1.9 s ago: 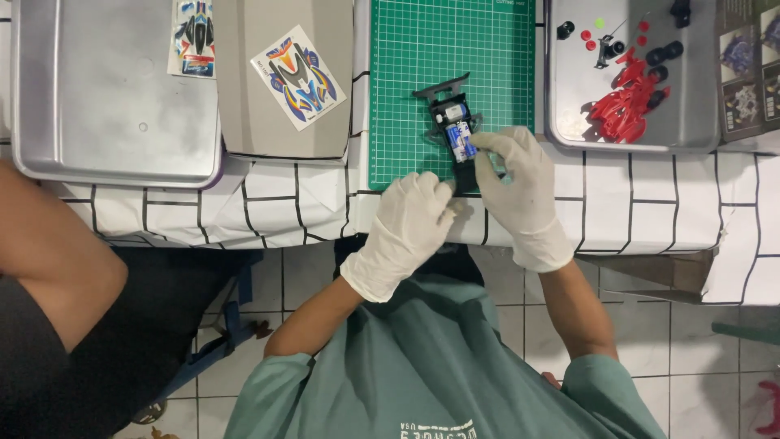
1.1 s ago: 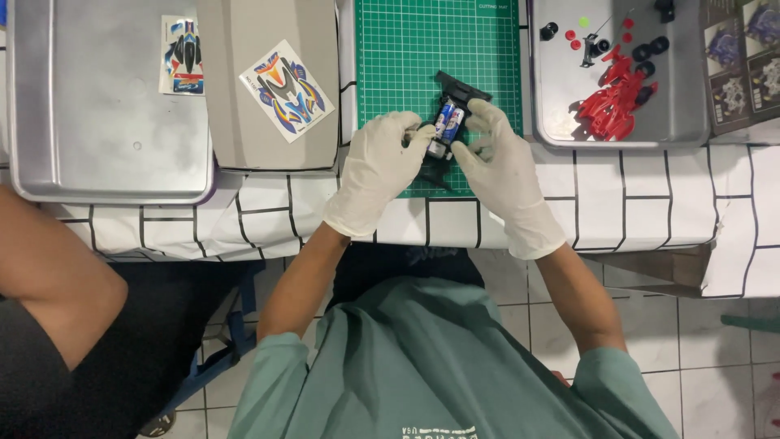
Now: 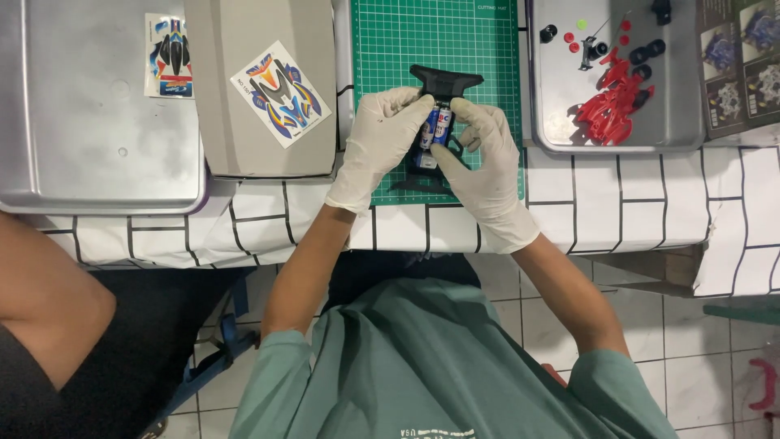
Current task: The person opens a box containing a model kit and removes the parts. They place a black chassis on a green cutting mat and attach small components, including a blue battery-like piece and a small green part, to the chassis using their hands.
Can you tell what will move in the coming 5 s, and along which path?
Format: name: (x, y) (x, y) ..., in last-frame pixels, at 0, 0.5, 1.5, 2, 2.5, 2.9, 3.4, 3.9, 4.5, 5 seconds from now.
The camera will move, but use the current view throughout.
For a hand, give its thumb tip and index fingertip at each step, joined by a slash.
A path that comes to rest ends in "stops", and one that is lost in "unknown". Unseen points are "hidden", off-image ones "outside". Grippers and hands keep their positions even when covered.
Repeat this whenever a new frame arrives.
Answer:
black model car chassis: (434, 129) (430, 134) (428, 135) (433, 140) (440, 149) (445, 154) (445, 154) (445, 154) (444, 153) (437, 144)
blue AA battery: (430, 126) (427, 131) (423, 132) (428, 132) (437, 136) (433, 143) (407, 150) (147, 165) (135, 162) (135, 162)
blue AA battery: (442, 126) (438, 131) (436, 131) (440, 130) (444, 135) (450, 137) (419, 143) (150, 159) stops
left hand: (430, 101)/(435, 107) (427, 108)/(429, 113) (426, 107)/(425, 106) (425, 108)/(426, 101) (434, 151)/(439, 109) (446, 159)/(439, 123) (419, 150)/(420, 134) (125, 168)/(121, 185) (139, 136)/(153, 188) (438, 126)/(418, 127)
right hand: (438, 144)/(457, 101) (435, 148)/(446, 104) (431, 153)/(439, 107) (439, 151)/(449, 104) (449, 158)/(448, 114) (447, 158)/(453, 115) (445, 151)/(434, 142) (475, 131)/(448, 123) (450, 126)/(451, 110) (453, 125)/(464, 87)

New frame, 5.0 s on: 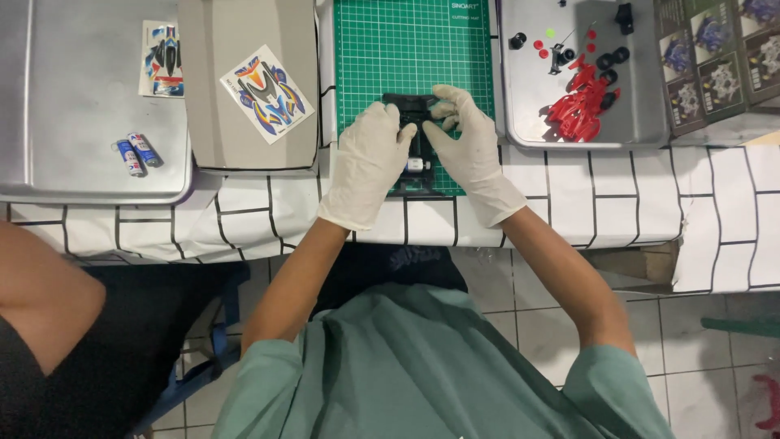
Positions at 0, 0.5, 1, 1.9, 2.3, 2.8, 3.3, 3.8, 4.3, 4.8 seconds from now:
left hand: (412, 126)/(394, 127) (403, 112)/(406, 110) (403, 106)/(371, 124) (410, 121)/(415, 103) (408, 122)/(413, 109) (412, 128)/(414, 113) (413, 128)/(415, 113) (410, 129)/(412, 114) (404, 121)/(401, 103) (406, 118)/(401, 96)
right hand: (428, 127)/(436, 90) (427, 117)/(418, 103) (587, 15)/outside (482, 83)/(482, 64) (425, 121)/(424, 105) (421, 120)/(421, 116) (432, 129)/(459, 106) (428, 126)/(446, 102) (484, 73)/(494, 49) (582, 63)/(570, 66)

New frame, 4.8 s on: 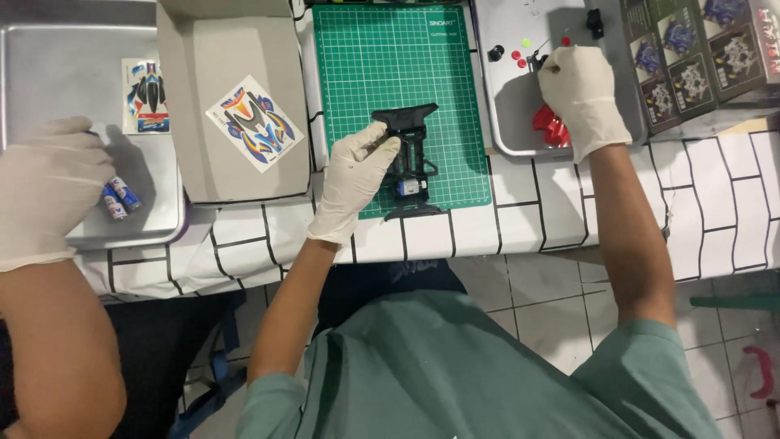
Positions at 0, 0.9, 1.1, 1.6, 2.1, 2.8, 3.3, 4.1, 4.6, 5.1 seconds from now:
black plastic gear cover: (595, 23) hidden hidden (569, 39) (538, 78) (515, 71) (525, 67) (403, 141) stops
left hand: (395, 143)/(388, 121) (393, 144)/(385, 124) (392, 145)/(385, 123) (397, 146)/(388, 125) (398, 144)/(391, 124) (399, 146)/(392, 126) (399, 147)/(390, 124) (397, 155)/(395, 140) stops
right hand: (557, 75)/(546, 78) (597, 25)/(591, 33) (586, 23)/(588, 28) (570, 47)/(564, 33) (543, 87)/(530, 81) (527, 80)/(520, 71) (525, 81)/(523, 65) (415, 150)/(414, 147) (429, 139)/(419, 143) (413, 141)/(424, 127)

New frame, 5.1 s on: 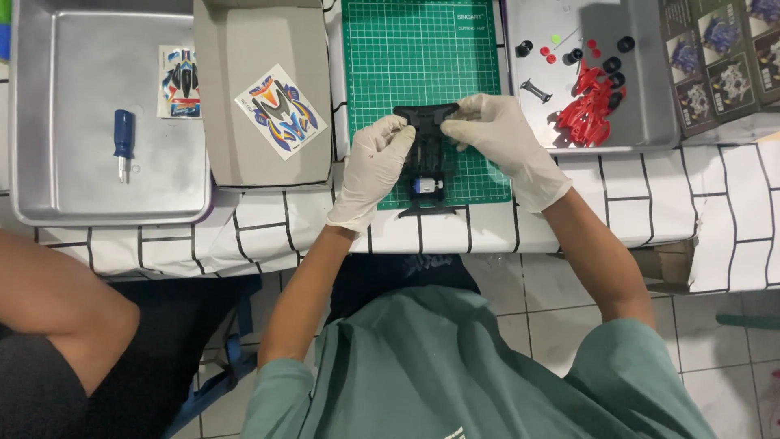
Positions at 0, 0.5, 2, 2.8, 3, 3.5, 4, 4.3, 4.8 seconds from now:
black model car chassis: (427, 159) (426, 158) (427, 147) (430, 133) (431, 133) (429, 134) (421, 131) (426, 132) (431, 130)
black plastic gear cover: (427, 126) (428, 124) (432, 116) (438, 102) (439, 100) (435, 103) (424, 98) stops
black battery retaining clip: (536, 90) (536, 90) (526, 109) (546, 76) (507, 105) (428, 130) (422, 130) (425, 130) (430, 133)
left hand: (414, 132)/(416, 133) (416, 132)/(416, 147) (409, 150)/(415, 88) (423, 133)/(437, 108) (423, 133)/(434, 107) (423, 142)/(429, 112) (416, 130)/(416, 115) (415, 127)/(417, 128) (424, 131)/(419, 119)
right hand: (437, 130)/(448, 116) (438, 135)/(442, 131) (539, 113)/(532, 115) (542, 89)/(541, 71) (495, 109)/(497, 87) (426, 139)/(429, 123) (436, 133)/(448, 115) (439, 131)/(440, 123) (437, 127)/(436, 117)

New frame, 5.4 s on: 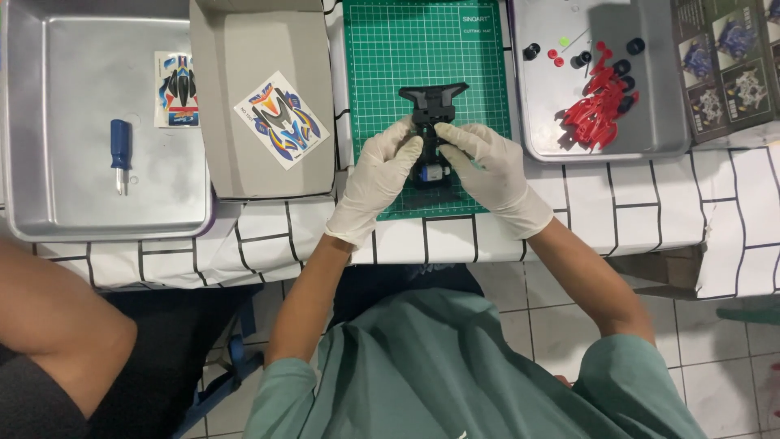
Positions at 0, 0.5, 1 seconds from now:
left hand: (428, 138)/(433, 109) (433, 149)/(436, 115) (433, 153)/(431, 120)

